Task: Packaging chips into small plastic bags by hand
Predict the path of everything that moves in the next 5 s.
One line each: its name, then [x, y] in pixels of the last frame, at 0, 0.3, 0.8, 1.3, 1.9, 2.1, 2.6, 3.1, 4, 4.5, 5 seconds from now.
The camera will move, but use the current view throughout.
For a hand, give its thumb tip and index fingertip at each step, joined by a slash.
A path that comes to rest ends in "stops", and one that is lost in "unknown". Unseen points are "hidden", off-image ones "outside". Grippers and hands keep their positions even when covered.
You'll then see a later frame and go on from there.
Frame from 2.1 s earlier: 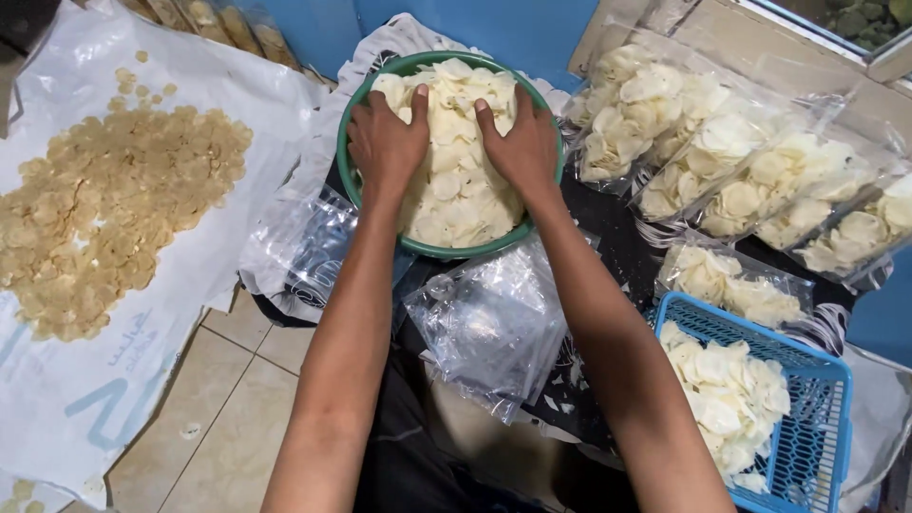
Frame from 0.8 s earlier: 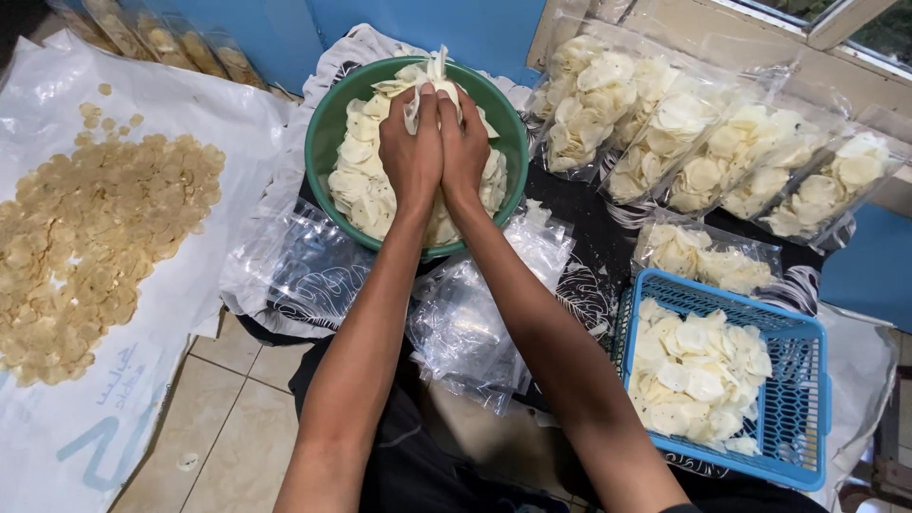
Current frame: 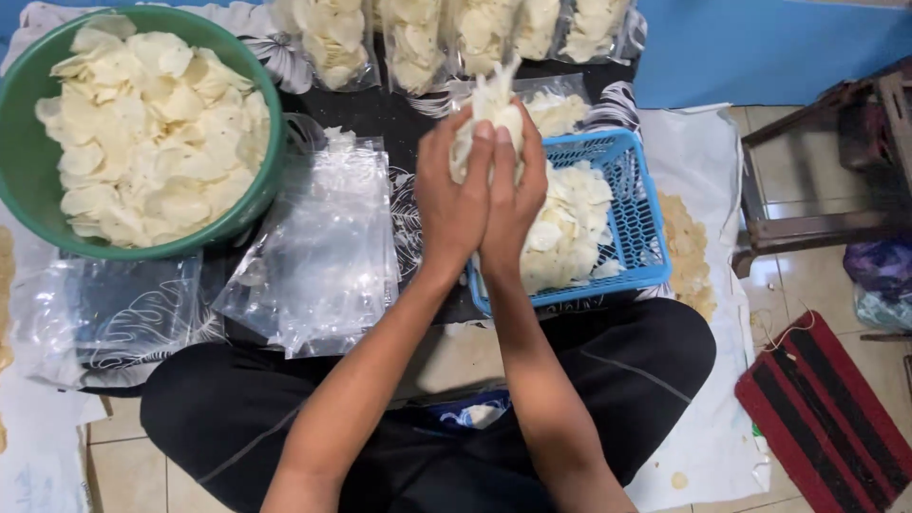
clear plastic bag of chips: [549, 111] [549, 111] [549, 111] [533, 105] [488, 98] [440, 132] [418, 189] [428, 181] [438, 189] stops
blue plastic basket: [567, 221] [567, 221] [567, 221] [567, 221] [567, 221] [567, 221] [567, 221] [560, 223] [547, 227] stops
handful of white chips: [489, 117] [564, 188] [582, 191] hidden hidden hidden hidden hidden hidden hidden hidden
left hand: [491, 132]/[473, 109] [549, 185]/[547, 170] [565, 233]/[549, 197] [486, 122]/[444, 100] [463, 129]/[425, 125] [472, 155]/[406, 63] [427, 227]/[388, 146] [433, 226]/[405, 164] [437, 233]/[413, 173] [435, 232]/[413, 172] [445, 233]/[416, 174]
right hand: [500, 134]/[512, 102] [580, 189]/[596, 164] [602, 218]/[606, 194] [593, 77]/[607, 81] [520, 51]/[533, 43] [429, 85]/[442, 83] [500, 151]/[496, 136] [622, 158]/[635, 140] [524, 171]/[508, 168] [531, 216]/[530, 209] [525, 202]/[527, 198]

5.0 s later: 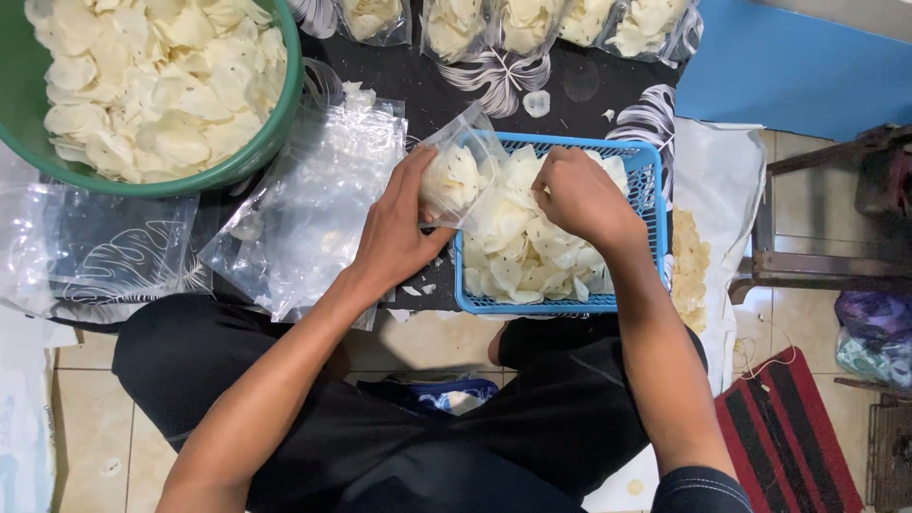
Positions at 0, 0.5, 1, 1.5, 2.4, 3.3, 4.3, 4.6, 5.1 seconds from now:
single white chip: hidden [506, 174] [476, 170] hidden hidden hidden hidden hidden hidden
single white chip: hidden hidden hidden hidden hidden [522, 142] [465, 181] hidden hidden
right hand: [540, 197]/[543, 193] [518, 159]/[528, 128] [527, 169]/[481, 164] [467, 198]/[464, 182] [532, 184]/[522, 181] [520, 163]/[533, 164] [478, 205]/[475, 188] [471, 235]/[469, 199] [525, 198]/[532, 165]

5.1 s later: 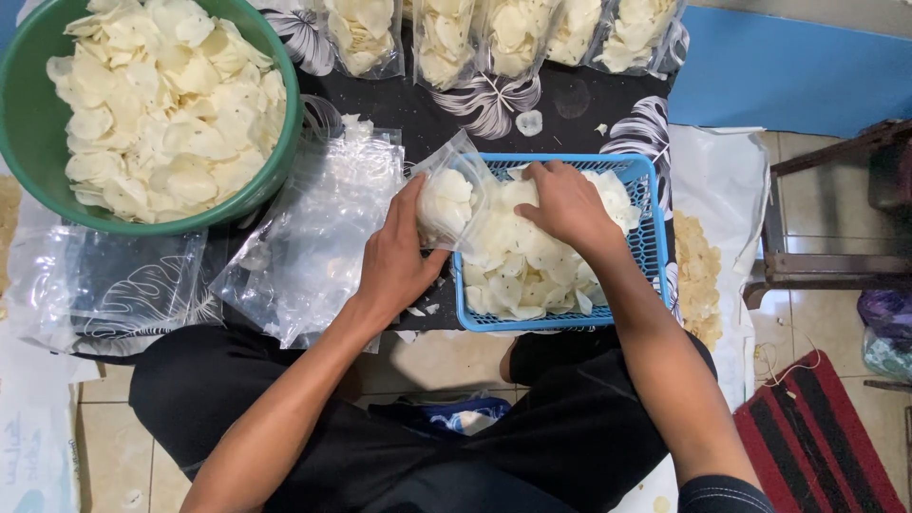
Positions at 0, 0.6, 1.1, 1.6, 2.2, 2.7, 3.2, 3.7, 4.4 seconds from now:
single white chip: hidden [535, 133] [483, 178] [478, 192] hidden hidden hidden hidden hidden
right hand: [523, 210]/[528, 178] [546, 150]/[554, 138] [501, 174]/[494, 169] [495, 189]/[494, 190] [471, 195]/[470, 198] [521, 224]/[520, 197] [512, 214]/[512, 205] [505, 245]/[516, 226] [512, 182]/[515, 172]

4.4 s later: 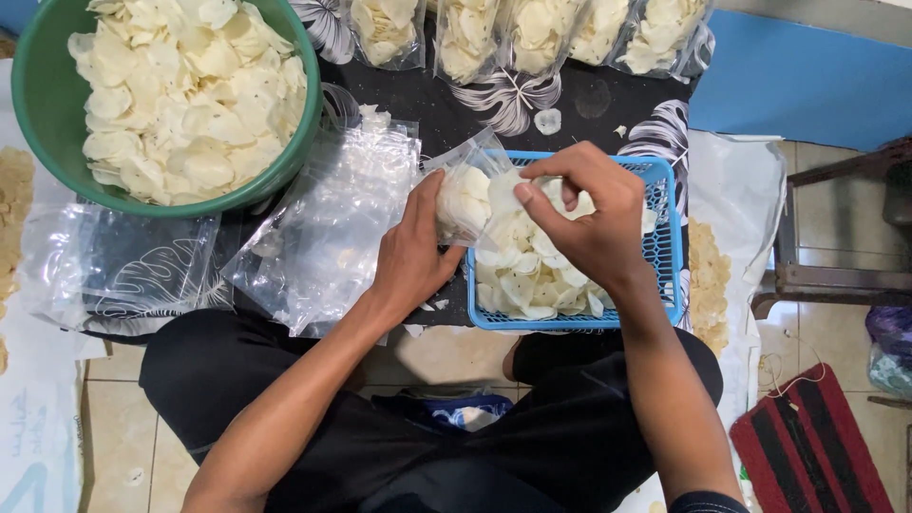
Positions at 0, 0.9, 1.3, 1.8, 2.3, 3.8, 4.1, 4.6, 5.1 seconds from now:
single white chip: [507, 190] [473, 197] hidden hidden hidden hidden hidden hidden hidden
single white chip: hidden hidden hidden hidden [534, 176] [476, 177] hidden hidden hidden
right hand: [526, 180]/[530, 171] [472, 248]/[484, 200] [539, 189]/[538, 175] [513, 207]/[522, 205] [561, 174]/[556, 162] [498, 182]/[486, 169] [540, 182]/[536, 176] [533, 184]/[527, 180] [502, 240]/[507, 227]

